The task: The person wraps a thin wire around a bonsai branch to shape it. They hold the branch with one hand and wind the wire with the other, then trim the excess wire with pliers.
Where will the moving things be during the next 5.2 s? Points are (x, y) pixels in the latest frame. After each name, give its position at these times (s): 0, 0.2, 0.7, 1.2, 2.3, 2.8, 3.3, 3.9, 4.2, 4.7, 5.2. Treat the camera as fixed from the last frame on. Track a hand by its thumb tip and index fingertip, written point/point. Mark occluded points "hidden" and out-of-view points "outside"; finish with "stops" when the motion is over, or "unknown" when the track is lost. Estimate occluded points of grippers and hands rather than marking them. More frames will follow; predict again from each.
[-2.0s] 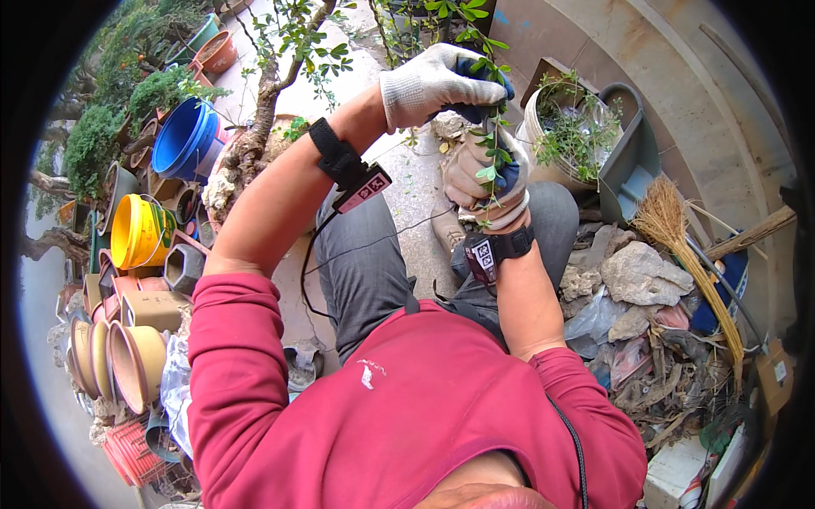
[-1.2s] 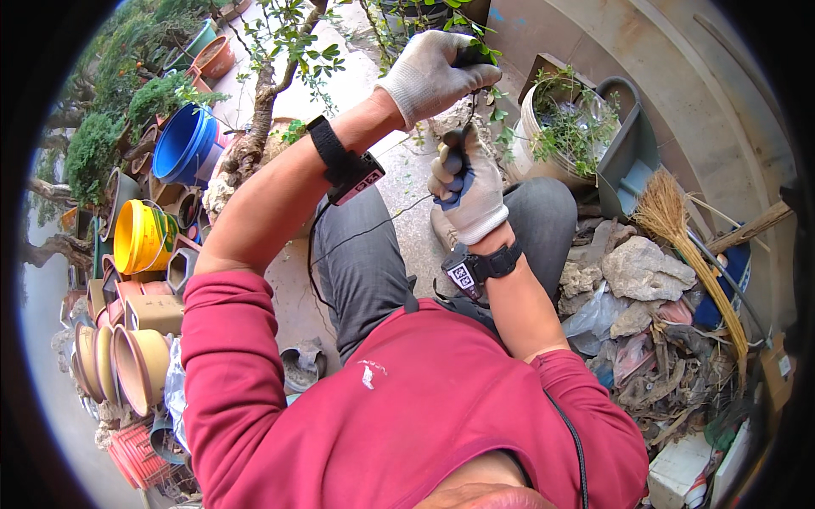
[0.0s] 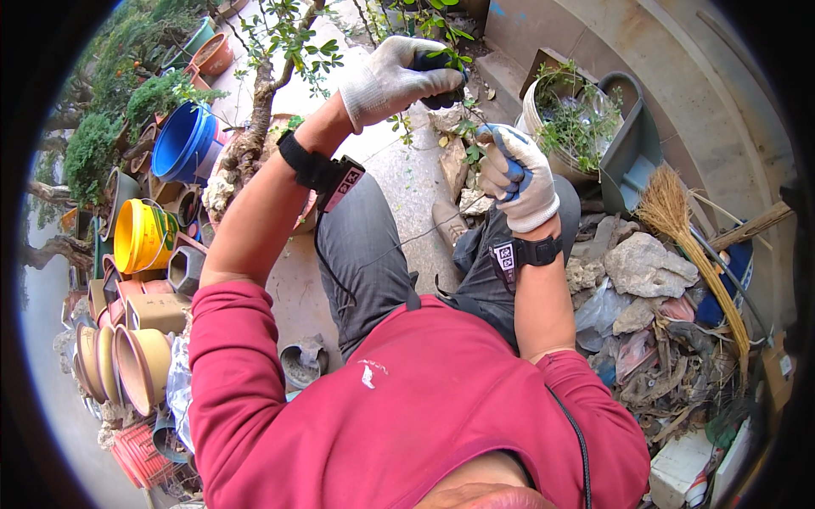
thin dark wire: (484, 123) (481, 123) (486, 125) (491, 129) (452, 131) (468, 141) (471, 139) (472, 142) (463, 136) (462, 122) (487, 124)
leafy bonsai branch: (456, 56) (458, 58) (462, 60) (471, 66) (470, 65) (475, 69) (469, 74) (476, 72) (469, 68) (462, 63) (453, 67)
left hand: (462, 80)/(457, 82) (454, 62)/(454, 80) (478, 81)/(458, 94) (491, 95)/(467, 110) (479, 64)/(461, 79) (480, 70)/(470, 91) (465, 95)/(455, 97) (489, 84)/(480, 93) (480, 88)/(471, 90) (467, 87)/(456, 87) (460, 93)/(454, 101)
right hand: (505, 133)/(482, 135) (504, 137)/(480, 140) (509, 139)/(483, 141) (513, 144)/(487, 145) (458, 143)/(435, 162) (484, 149)/(458, 168) (486, 151)/(458, 164) (485, 151)/(458, 162) (476, 150)/(453, 156) (462, 133)/(454, 144) (512, 124)/(493, 127)

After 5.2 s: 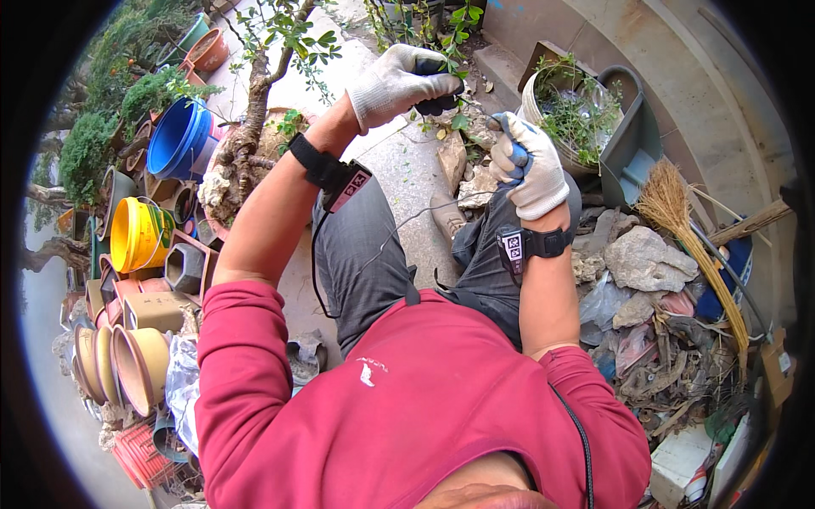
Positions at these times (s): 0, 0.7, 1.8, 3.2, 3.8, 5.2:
thin dark wire: (488, 116) (492, 115) (449, 196) (458, 119) (491, 212) (492, 115)
leafy bonsai branch: (453, 59) (454, 57) (475, 56) (482, 54) (475, 52) (466, 51)
left hand: (461, 85)/(454, 93) (461, 79)/(457, 84) (476, 75)/(474, 78) (489, 81)/(480, 81) (482, 71)/(475, 71) (479, 67)/(477, 71)
right hand: (513, 116)/(493, 119) (519, 122)/(499, 120) (475, 121)/(472, 115) (451, 126)/(440, 134) (486, 123)/(474, 123) (500, 121)/(493, 122)

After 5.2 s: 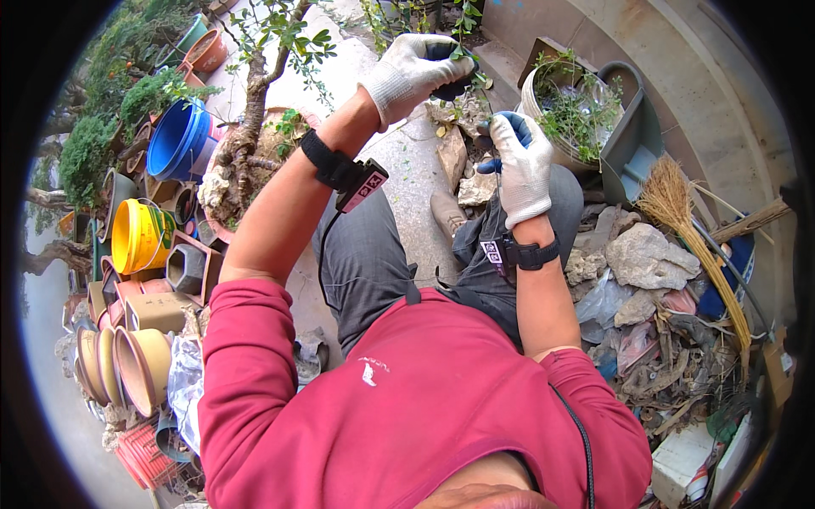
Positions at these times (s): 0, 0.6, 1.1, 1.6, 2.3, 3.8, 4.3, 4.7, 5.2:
thin dark wire: (490, 112) (494, 106) (488, 189) (495, 195) (467, 135) (429, 215) (285, 253) (285, 253) (357, 208)
leafy bonsai branch: (462, 48) (467, 45) (475, 43) (466, 46) (467, 43) (451, 46) (431, 47) (431, 50) (421, 51)
left hand: (476, 64)/(474, 68) (482, 63)/(478, 69) (485, 64)/(478, 71) (478, 69)/(474, 71) (481, 73)/(477, 79) (443, 134)/(449, 149) (392, 137)/(404, 127) (386, 133)/(397, 125) (376, 116)/(391, 118)
right hand: (498, 118)/(491, 119) (495, 112)/(502, 111) (487, 108)/(469, 111) (484, 118)/(462, 122) (470, 120)/(445, 130) (432, 98)/(445, 96) (411, 76)/(419, 88) (408, 89)/(420, 101) (401, 84)/(407, 96)

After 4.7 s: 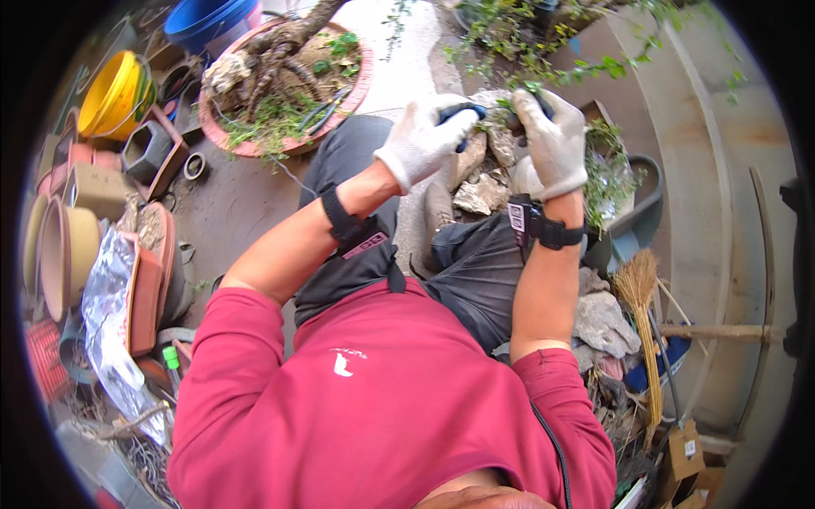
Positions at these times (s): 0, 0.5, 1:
thin dark wire: (295, 178) (396, 167) (293, 178)
left hand: (477, 116)/(484, 114) (477, 96)/(485, 105) (476, 93)/(481, 89)
right hand: (520, 93)/(516, 107) (523, 87)/(515, 97) (439, 83)/(418, 77)

